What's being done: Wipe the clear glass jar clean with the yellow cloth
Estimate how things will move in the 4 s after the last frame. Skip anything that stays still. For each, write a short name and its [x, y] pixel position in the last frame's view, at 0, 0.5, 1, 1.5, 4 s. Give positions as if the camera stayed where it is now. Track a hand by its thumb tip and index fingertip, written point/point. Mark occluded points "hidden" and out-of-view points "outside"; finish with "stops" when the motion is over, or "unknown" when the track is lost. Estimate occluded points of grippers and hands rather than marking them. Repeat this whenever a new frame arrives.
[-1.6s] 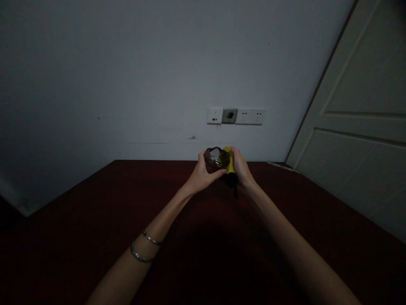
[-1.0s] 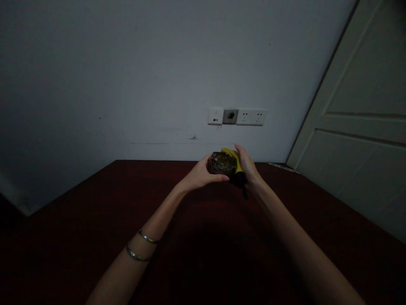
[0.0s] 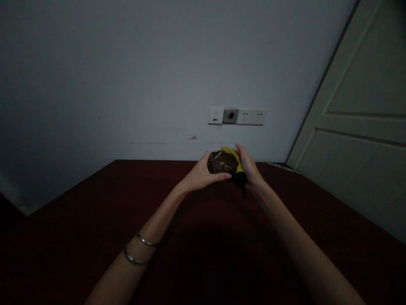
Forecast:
clear glass ashtray-like jar: [222, 164] [216, 159] [218, 162] [214, 163] [196, 173]
yellow and black cloth: [238, 166] [232, 170] [232, 171] hidden [200, 171]
left hand: [231, 177]/[224, 156] [227, 172]/[212, 148] [223, 179]/[215, 149] [219, 177]/[212, 152] [188, 165]/[197, 167]
right hand: [234, 143]/[224, 151] [230, 150]/[219, 153] [230, 152]/[220, 155] unknown

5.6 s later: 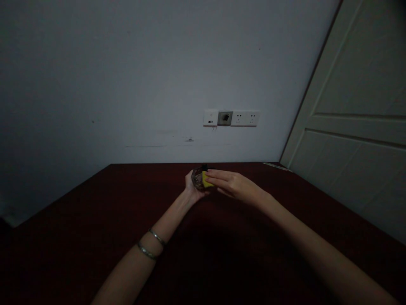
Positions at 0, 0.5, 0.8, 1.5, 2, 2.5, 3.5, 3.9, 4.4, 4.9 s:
clear glass ashtray-like jar: [200, 179] [193, 169] [193, 171] [201, 179] [206, 180] [207, 187] [277, 195] [274, 198] stops
yellow and black cloth: [207, 178] [210, 196] [207, 210] [213, 209] stops
left hand: [198, 170]/[207, 171] [191, 163]/[202, 166] [191, 164]/[202, 167] [199, 171]/[208, 172] [197, 170]/[211, 179] [197, 201]/[202, 179] [285, 213]/[275, 190] [280, 213]/[269, 193] stops
right hand: [218, 187]/[204, 181] [217, 204]/[207, 195] [207, 220]/[198, 207] [203, 192]/[204, 169] [208, 190]/[208, 172] [211, 201]/[209, 176] [287, 209]/[274, 186] [282, 210]/[269, 188] stops

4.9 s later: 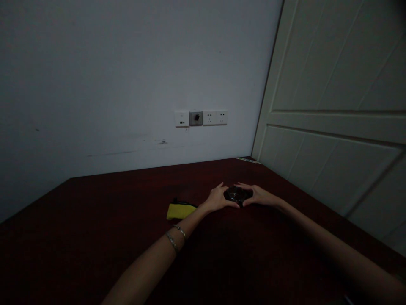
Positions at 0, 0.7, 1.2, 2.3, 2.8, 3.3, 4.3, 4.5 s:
left hand: [240, 209]/[234, 192] [240, 209]/[234, 191] [217, 199]/[204, 183] [154, 201]/[145, 196] [153, 201]/[145, 196] [152, 201]/[143, 193] [231, 209]/[220, 187] [237, 213]/[231, 196]
right hand: [243, 206]/[234, 186] [242, 206]/[233, 186] [234, 177]/[234, 166] unknown

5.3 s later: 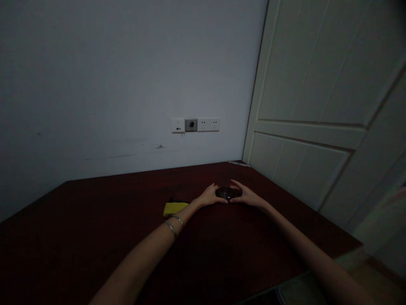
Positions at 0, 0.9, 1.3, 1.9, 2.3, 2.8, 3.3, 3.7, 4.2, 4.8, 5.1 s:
clear glass ashtray-like jar: [228, 193] [182, 177] [133, 190] [109, 215] [108, 219] stops
left hand: [228, 205]/[223, 189] [177, 188]/[181, 173] [121, 203]/[130, 184] [93, 233]/[108, 211] [92, 237]/[106, 212] [92, 238]/[106, 212] [92, 239]/[105, 213] [90, 242]/[107, 217] [109, 213]/[113, 190] [171, 221]/[177, 212] [168, 210]/[173, 210]
right hand: [231, 201]/[230, 179] [182, 187]/[188, 164] [127, 202]/[140, 174] [99, 231]/[116, 196] [98, 234]/[114, 199] unknown

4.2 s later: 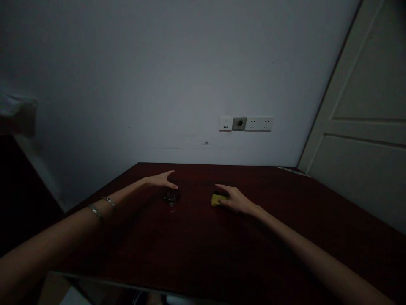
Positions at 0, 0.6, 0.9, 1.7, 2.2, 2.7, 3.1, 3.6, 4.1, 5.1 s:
clear glass ashtray-like jar: [171, 196] [171, 196] [171, 196] [171, 196] [171, 196] [171, 196] [171, 196] [171, 192] [172, 191] [227, 190]
yellow and black cloth: [221, 201] [230, 204] [232, 201] [233, 186] [188, 204] [174, 199] [172, 198] [172, 198] [173, 198] [227, 198]
left hand: [177, 188]/[176, 172] [225, 208]/[229, 202] [224, 197]/[227, 199] [216, 198]/[220, 193] [163, 214]/[171, 211] [151, 205]/[153, 206] [155, 199]/[160, 192] [157, 187]/[161, 189] [161, 186]/[166, 190] [219, 179]/[222, 185]
right hand: [219, 201]/[214, 185] [238, 212]/[230, 201] [239, 205]/[231, 196] [248, 179]/[241, 178] [202, 202]/[197, 194] [190, 194]/[184, 192] [183, 189]/[179, 185] [173, 184]/[176, 181] [176, 182]/[174, 185] [239, 182]/[231, 181]

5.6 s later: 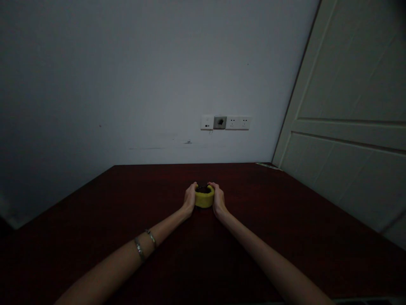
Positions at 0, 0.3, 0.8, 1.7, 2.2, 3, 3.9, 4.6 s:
yellow and black cloth: [204, 200] [204, 200] [204, 200] [204, 202] [205, 203] [202, 202] [220, 171] [216, 171]
left hand: [196, 183]/[199, 187] [196, 183]/[200, 188] [196, 184]/[200, 189] [199, 184]/[201, 191] [201, 185]/[202, 191] [193, 183]/[197, 189] [220, 171]/[220, 163] [212, 172]/[211, 167]
right hand: [213, 184]/[208, 184] [212, 185]/[207, 185] [212, 185]/[207, 185] [211, 186]/[206, 185] [210, 186]/[206, 185] [210, 201]/[207, 195] [223, 160]/[224, 160] [219, 174]/[220, 169]

